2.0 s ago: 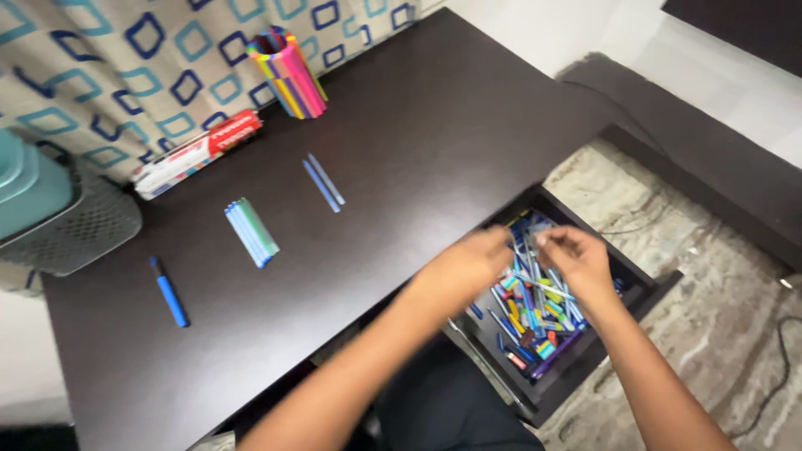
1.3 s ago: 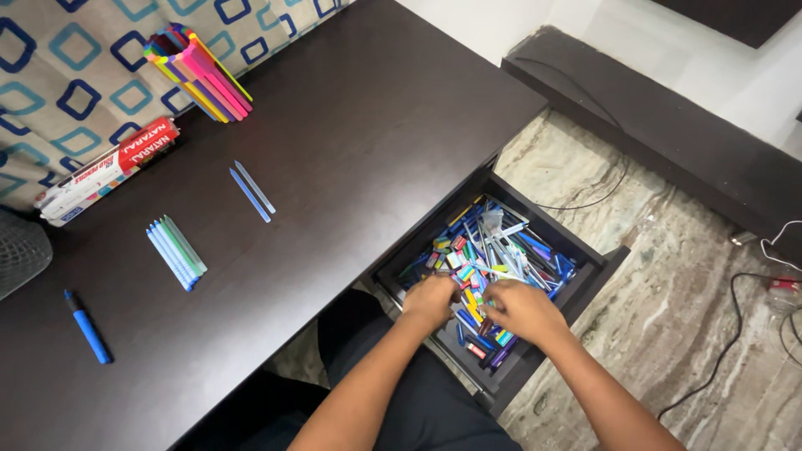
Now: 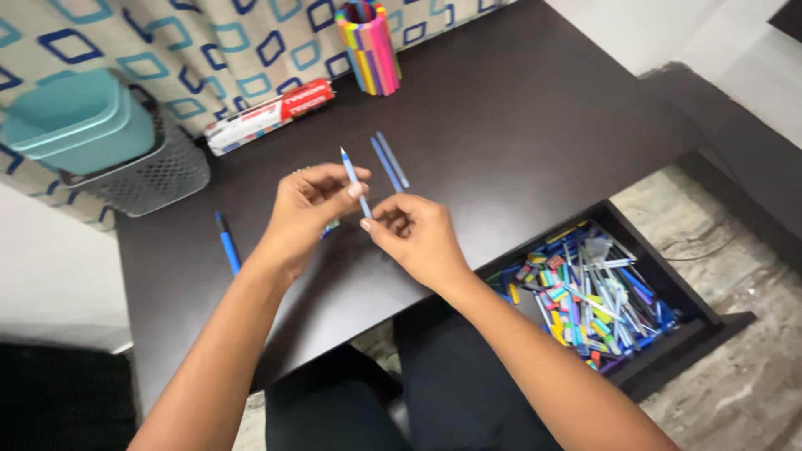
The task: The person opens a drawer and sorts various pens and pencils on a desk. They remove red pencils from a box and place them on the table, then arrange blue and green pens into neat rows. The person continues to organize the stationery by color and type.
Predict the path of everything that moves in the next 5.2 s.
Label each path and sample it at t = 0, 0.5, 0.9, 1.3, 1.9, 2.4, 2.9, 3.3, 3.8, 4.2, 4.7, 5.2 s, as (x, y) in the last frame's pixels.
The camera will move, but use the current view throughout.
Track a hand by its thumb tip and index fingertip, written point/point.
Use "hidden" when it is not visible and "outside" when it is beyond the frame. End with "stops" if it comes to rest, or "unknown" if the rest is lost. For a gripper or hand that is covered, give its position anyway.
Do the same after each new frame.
light blue patterned pen: (356, 184) (287, 211) (299, 204) (296, 205) (301, 213) stops
light blue patterned pen: hidden hidden hidden hidden hidden hidden hidden hidden (581, 311) (402, 247) (277, 220) (293, 216)
left hand: (358, 189)/(364, 174) (281, 197)/(261, 168) (292, 196)/(274, 173) (294, 195)/(279, 175) (270, 169)/(244, 139) (540, 319)/(548, 302) (531, 311)/(536, 306) (538, 314)/(544, 312) (585, 315)/(581, 303) (423, 236)/(428, 215) (287, 201)/(272, 189) (291, 196)/(276, 181)
right hand: (365, 223)/(371, 220) (327, 203)/(329, 193) (315, 214)/(319, 195) (314, 213)/(320, 196) (374, 216)/(373, 188) (606, 299)/(606, 288) (575, 333)/(577, 324) (577, 330)/(581, 324) (592, 320)/(591, 305) (589, 320)/(587, 303) stops

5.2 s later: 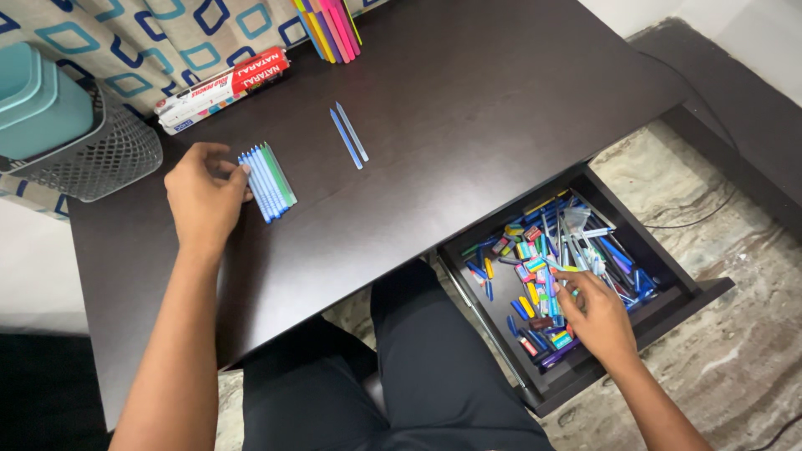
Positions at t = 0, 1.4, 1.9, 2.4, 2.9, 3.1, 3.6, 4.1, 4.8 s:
bright blue pencil: hidden hidden hidden hidden (523, 277) (512, 271) (570, 114) (525, 67) (524, 68)
left hand: (244, 168)/(227, 153) (540, 301)/(552, 293) (537, 312)/(553, 297) (550, 282)/(547, 270) (513, 254)/(521, 264) (507, 250)/(515, 263) (531, 270)/(525, 267) (535, 278)/(530, 272) (535, 282)/(533, 273)
right hand: (557, 291)/(558, 276) (582, 289)/(589, 283) (585, 287)/(591, 284) (590, 284)/(594, 277) (556, 293)/(547, 286) (533, 301)/(527, 293) (635, 136)/(628, 128) (540, 88)/(551, 82) (542, 87)/(556, 76)

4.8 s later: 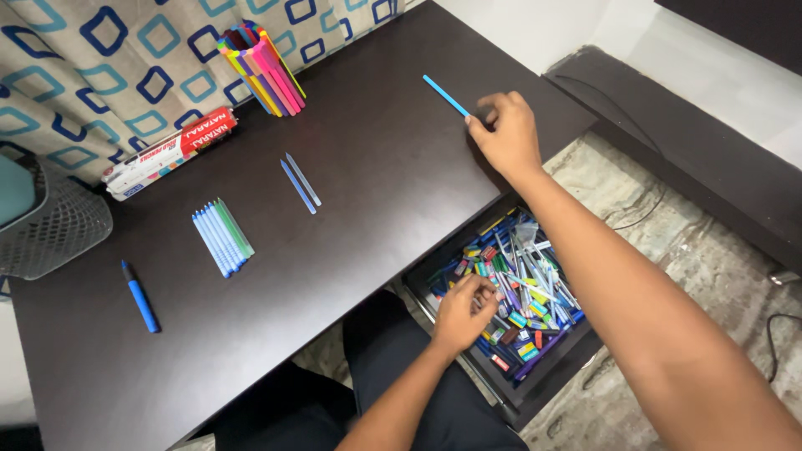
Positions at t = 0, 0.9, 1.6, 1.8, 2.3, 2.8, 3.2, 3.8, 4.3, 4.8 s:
light blue patterned pen: hidden hidden hidden hidden hidden hidden (495, 261) (184, 203) (196, 239) (199, 234)
left hand: (494, 299)/(491, 291) (499, 314)/(500, 265) (489, 303)/(495, 280) (488, 288)/(493, 270) (487, 285)/(489, 275) (488, 288)/(488, 277) (482, 302)/(485, 280) (179, 242)/(151, 200) (189, 254)/(173, 235) (215, 261)/(199, 253)
right hand: (469, 119)/(481, 109) (526, 316)/(524, 275) (537, 302)/(537, 292) (548, 295)/(549, 277) (535, 303)/(544, 305) (536, 303)/(538, 298) (499, 267)/(504, 259) (260, 239)/(256, 224) (238, 237)/(227, 218) (238, 244)/(225, 231)

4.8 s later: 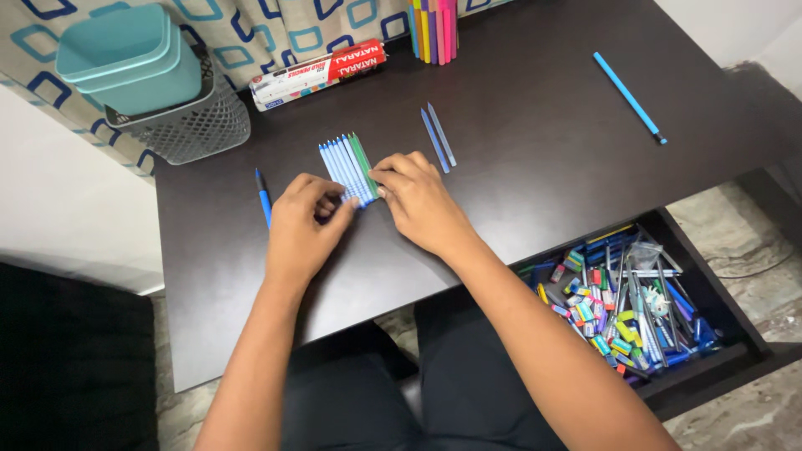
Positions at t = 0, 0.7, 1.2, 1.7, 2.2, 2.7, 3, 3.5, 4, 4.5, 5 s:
left hand: (355, 203)/(342, 192) (368, 223)/(345, 192) (365, 217)/(350, 191) (362, 215)/(350, 191) (362, 217)/(346, 190) (557, 252)/(545, 234) (622, 341)/(618, 330) (593, 335)/(596, 325) (593, 341)/(610, 322) (585, 329)/(597, 319) (587, 333)/(597, 320)
right hand: (379, 193)/(370, 177) (381, 189)/(372, 175) (375, 203)/(371, 183) (373, 205)/(372, 182) (372, 205)/(370, 179) (594, 247)/(600, 243) (691, 306)/(699, 313) (644, 345)/(660, 340) (656, 335)/(667, 329) (658, 338)/(663, 338) (657, 328)/(662, 324)

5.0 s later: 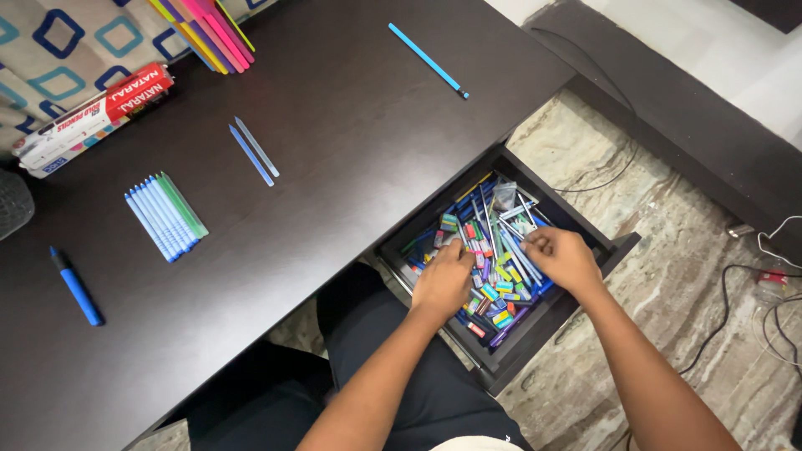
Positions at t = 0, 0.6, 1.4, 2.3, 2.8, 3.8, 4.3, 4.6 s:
grey pen: (519, 243) (522, 231) (212, 172) (171, 184) (174, 195) (178, 200) stops
left hand: (465, 278)/(470, 264) (472, 291)/(472, 278) (109, 194)/(96, 175) (134, 193)/(124, 173) (139, 193)/(133, 174) (277, 185)/(273, 160) (470, 285)/(469, 275) (471, 278)/(466, 273)
right hand: (524, 250)/(528, 245) (527, 233)/(522, 222) (211, 213)/(193, 189) (186, 213)/(167, 205) (183, 214)/(162, 208) (535, 205)/(523, 194) (519, 266)/(518, 257) (518, 268)/(527, 264)

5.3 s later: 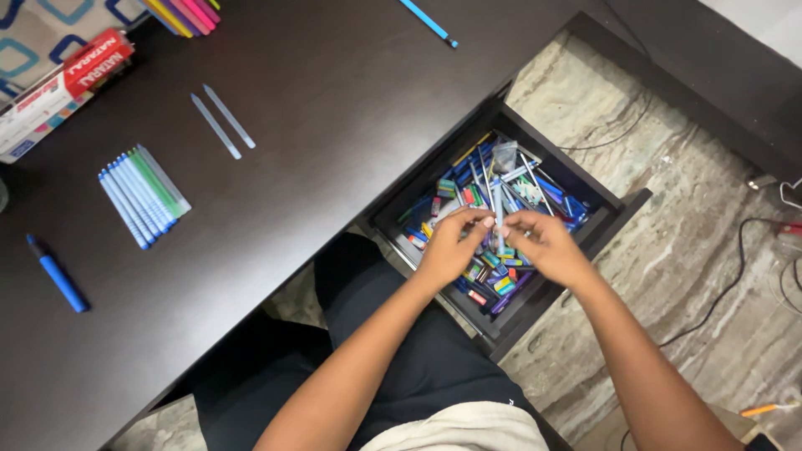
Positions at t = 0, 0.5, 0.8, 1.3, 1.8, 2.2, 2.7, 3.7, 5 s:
light blue patterned pen: (499, 219) (219, 166) (97, 212) (116, 207) (99, 198) (111, 202) (124, 207) (124, 207) hidden
light blue patterned pen: hidden hidden hidden hidden hidden hidden (521, 221) (517, 222) (107, 160)
left hand: (492, 220)/(494, 213) (214, 180)/(205, 155) (85, 209)/(55, 191) (105, 207)/(87, 198) (127, 222)/(97, 215) (171, 197)/(147, 184) (468, 239)/(463, 227) (478, 254)/(472, 246) (123, 193)/(107, 175)
right hand: (504, 232)/(498, 228) (366, 205)/(361, 193) (234, 201)/(230, 186) (172, 201)/(165, 185) (169, 196)/(162, 184) (229, 206)/(223, 189) (528, 209)/(539, 214) (516, 226)/(523, 212) (258, 145)/(246, 130)

